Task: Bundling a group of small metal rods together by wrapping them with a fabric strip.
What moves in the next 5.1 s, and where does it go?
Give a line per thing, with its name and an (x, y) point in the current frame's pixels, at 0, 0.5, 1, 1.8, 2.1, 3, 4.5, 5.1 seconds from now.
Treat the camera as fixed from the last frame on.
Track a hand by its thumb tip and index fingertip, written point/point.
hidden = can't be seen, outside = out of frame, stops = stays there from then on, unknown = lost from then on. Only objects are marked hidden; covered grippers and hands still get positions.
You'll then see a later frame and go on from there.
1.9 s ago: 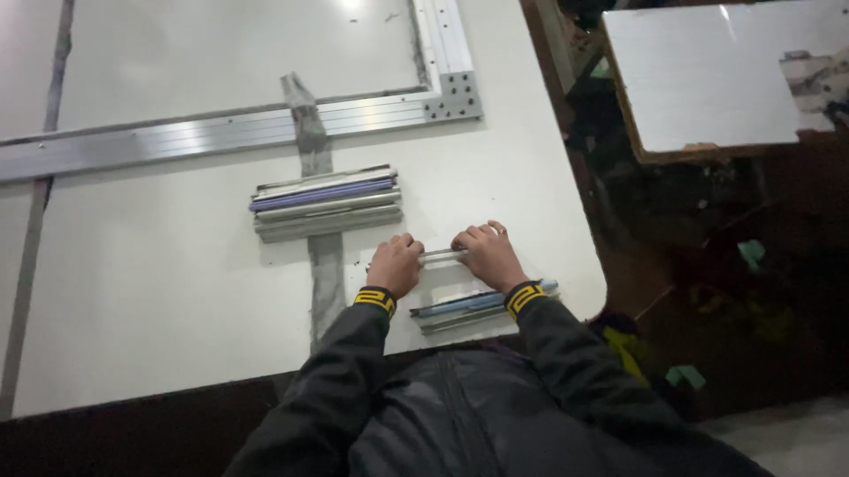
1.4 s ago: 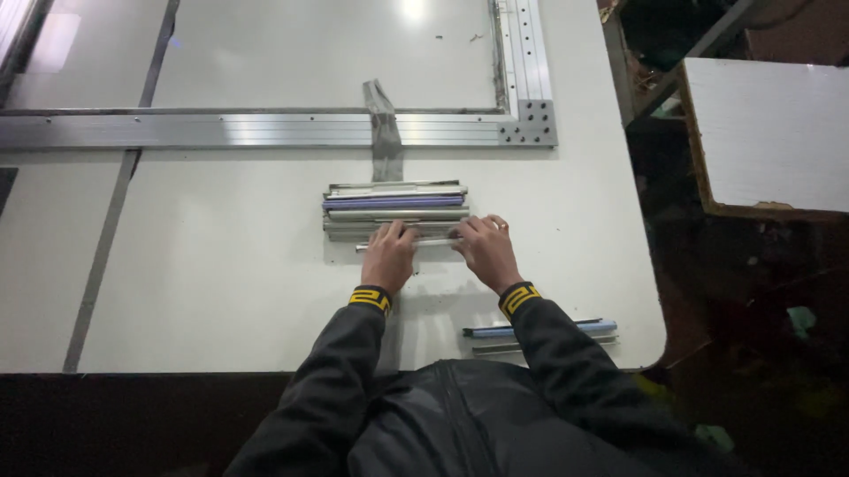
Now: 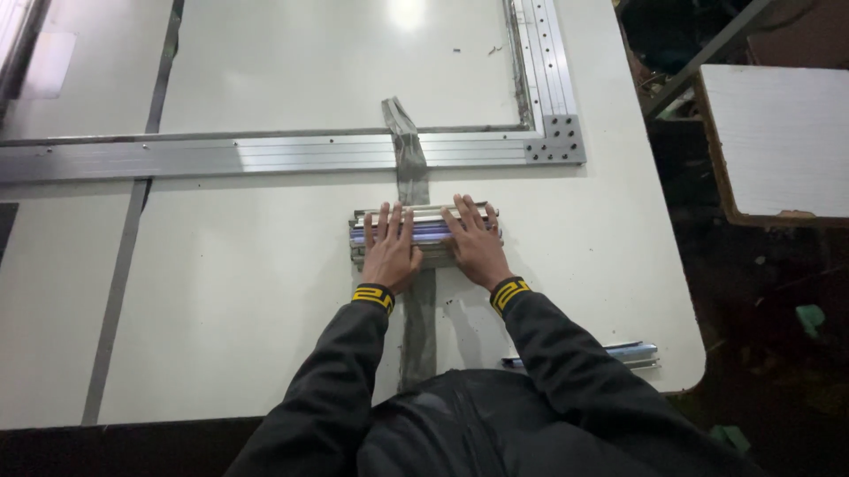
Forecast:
small bunch of blue and grey rods: (590, 356) (590, 356) (590, 356) (590, 356) (592, 362) (567, 316) (485, 298) (431, 244)
left hand: (416, 253)/(411, 212) (415, 258)/(412, 218) (441, 270)/(436, 227) (565, 352)/(567, 321) (600, 382)/(593, 343) (565, 336)/(563, 307) (477, 319)/(478, 284) (418, 269)/(421, 237)
right hand: (441, 237)/(442, 211) (452, 249)/(451, 217) (479, 270)/(478, 236) (579, 335)/(573, 314) (596, 357)/(588, 331) (600, 330)/(592, 306) (512, 313)/(509, 291) (459, 264)/(449, 242)

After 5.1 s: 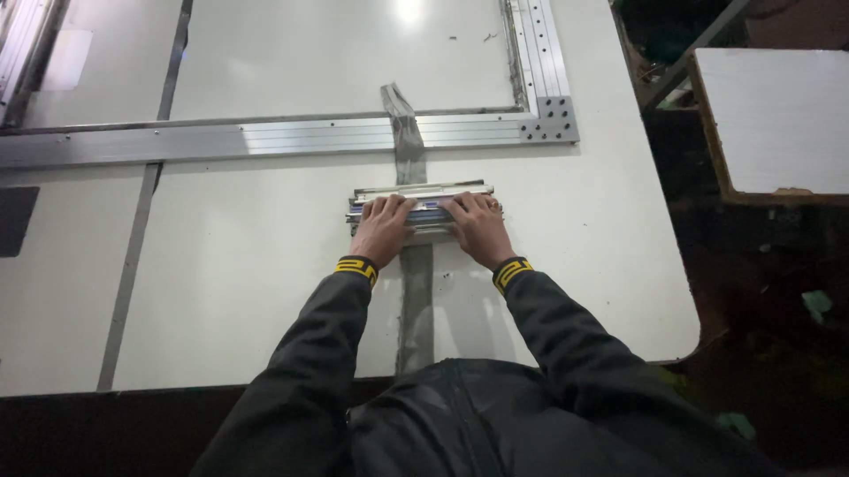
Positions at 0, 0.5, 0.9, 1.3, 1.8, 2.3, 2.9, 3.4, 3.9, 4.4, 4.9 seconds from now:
grey fabric strip: (415, 261) (415, 261) (415, 261) (415, 261) (415, 261) (415, 261) (417, 157) (419, 147) (418, 150) (419, 210) (420, 244)
left hand: (413, 234)/(415, 201) (425, 223)/(409, 186) (426, 212)/(404, 178) (424, 250)/(411, 190) (419, 240)/(410, 196) (406, 188)/(400, 165) (414, 162)/(391, 143) (413, 143)/(401, 130) (418, 154)/(411, 122) (412, 229)/(411, 218) (407, 262)/(422, 241)
right hand: (452, 227)/(442, 205) (434, 212)/(436, 184) (438, 205)/(445, 176) (436, 252)/(446, 190) (433, 240)/(431, 190) (432, 197)/(423, 171) (422, 150)/(422, 132) (405, 131)/(413, 140) (416, 140)/(415, 137) (434, 225)/(428, 219) (425, 255)/(421, 252)

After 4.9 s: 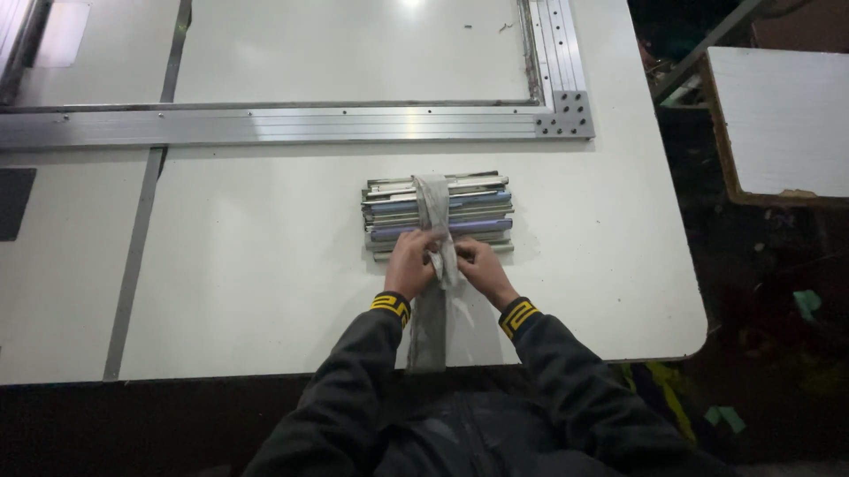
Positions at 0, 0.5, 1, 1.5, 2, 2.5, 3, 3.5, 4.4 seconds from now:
large bundle of metal rods: (438, 215) (438, 215) (438, 215) (438, 215) (438, 215) (438, 215) (438, 215) (438, 215) (435, 234)
grey fabric strip: (438, 241) (438, 252) (444, 255) (447, 236) (450, 212) (446, 189) (435, 178) (429, 193) (443, 228)
left hand: (428, 260)/(445, 239) (434, 260)/(435, 257) (440, 239)/(444, 229) (433, 220)/(441, 218) (426, 189)/(425, 190) (413, 170)/(420, 172) (443, 204)/(443, 206) (462, 226)/(463, 224) (450, 214)/(456, 208)
right hand: (447, 254)/(442, 250) (438, 296)/(453, 292) (450, 282)/(456, 282) (453, 225)/(461, 221) (457, 186)/(461, 178) (460, 169)/(463, 147) (462, 128)/(440, 113) (437, 135)/(410, 130) (449, 224)/(428, 201)

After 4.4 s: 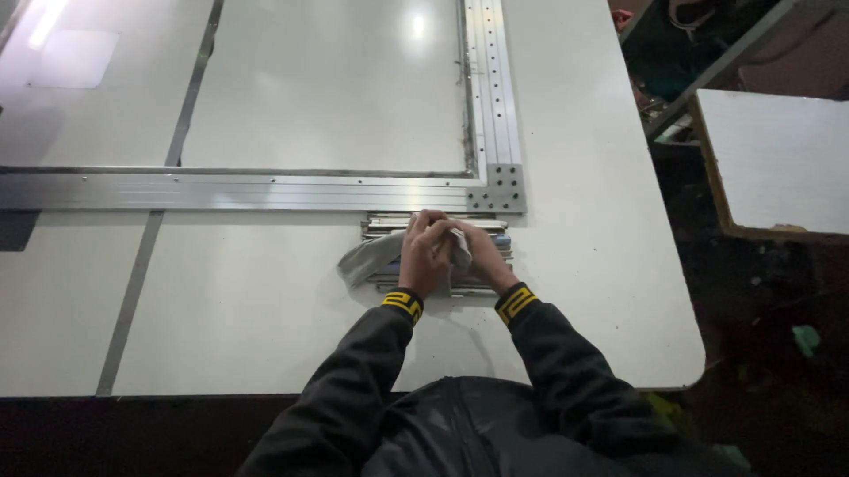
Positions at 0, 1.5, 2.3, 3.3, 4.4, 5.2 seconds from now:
grey fabric strip: (444, 249) (438, 234) (433, 238) (427, 235) (433, 226) (432, 228)
left hand: (452, 234)/(458, 229) (438, 238)/(438, 218) (418, 231)/(420, 220) (408, 223)/(411, 211) (353, 214)/(332, 212) (374, 213)/(360, 205)
right hand: (451, 245)/(431, 222) (424, 237)/(422, 232) (449, 230)/(448, 240) (424, 229)/(420, 222) (426, 216)/(427, 230) (423, 217)/(430, 229)

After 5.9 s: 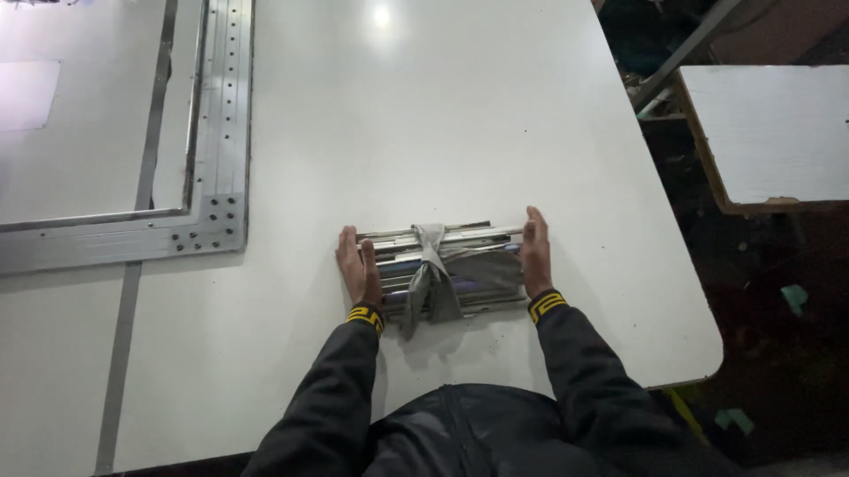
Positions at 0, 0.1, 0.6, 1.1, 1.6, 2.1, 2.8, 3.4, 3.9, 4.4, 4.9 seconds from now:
large bundle of metal rods: (442, 272) (445, 272) (448, 271) (450, 271) (457, 270) (459, 270) (458, 267) (454, 267) (451, 262) stops
grey fabric strip: (431, 257) (431, 257) (431, 257) (431, 257) (431, 257) (431, 257) (431, 257) (431, 257) (440, 248) (440, 241) (440, 240)
left hand: (367, 239)/(353, 225) (369, 240)/(356, 227) (363, 241)/(362, 224) (369, 243)/(366, 224) (374, 265)/(372, 235) (393, 263)/(382, 235) (379, 254)/(369, 229) (399, 245)/(374, 228) (448, 268)/(428, 248) (431, 248)/(432, 239) (449, 246)/(442, 244)
right hand: (531, 220)/(528, 208) (522, 222)/(513, 208) (523, 226)/(503, 211) (527, 235)/(509, 216) (559, 261)/(538, 233) (536, 255)/(521, 227) (544, 242)/(523, 218) (496, 234)/(501, 210) (465, 240)/(464, 236) (468, 216)/(454, 215) (451, 209)/(451, 210)

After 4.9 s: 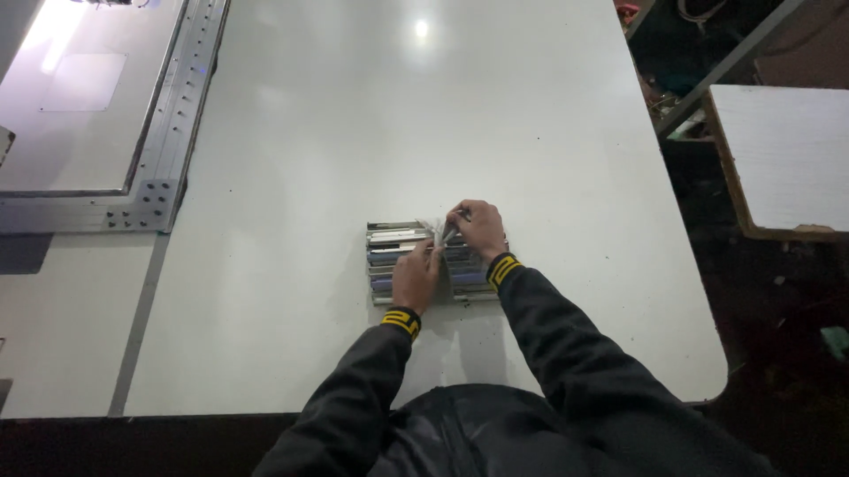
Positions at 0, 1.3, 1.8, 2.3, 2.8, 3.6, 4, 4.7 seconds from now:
large bundle of metal rods: (436, 262) (434, 265) (442, 260) (448, 259) (451, 259) (460, 256) (459, 256) (453, 254)
grey fabric strip: (439, 242) (440, 247) (440, 246) (448, 244) (451, 246) (457, 248) (456, 248) (449, 246)
left hand: (440, 248)/(435, 245) (427, 276)/(428, 275) (434, 265)/(431, 256) (442, 262)/(437, 263) (443, 259)/(439, 264) (452, 266)/(448, 276) (450, 268)/(449, 274) (437, 261)/(437, 262)
right hand: (448, 212)/(448, 214) (467, 200)/(459, 207) (452, 245)/(448, 229) (461, 238)/(468, 235) (462, 231)/(455, 220) (463, 220)/(465, 220) (461, 218)/(463, 219) (460, 214)/(465, 211)

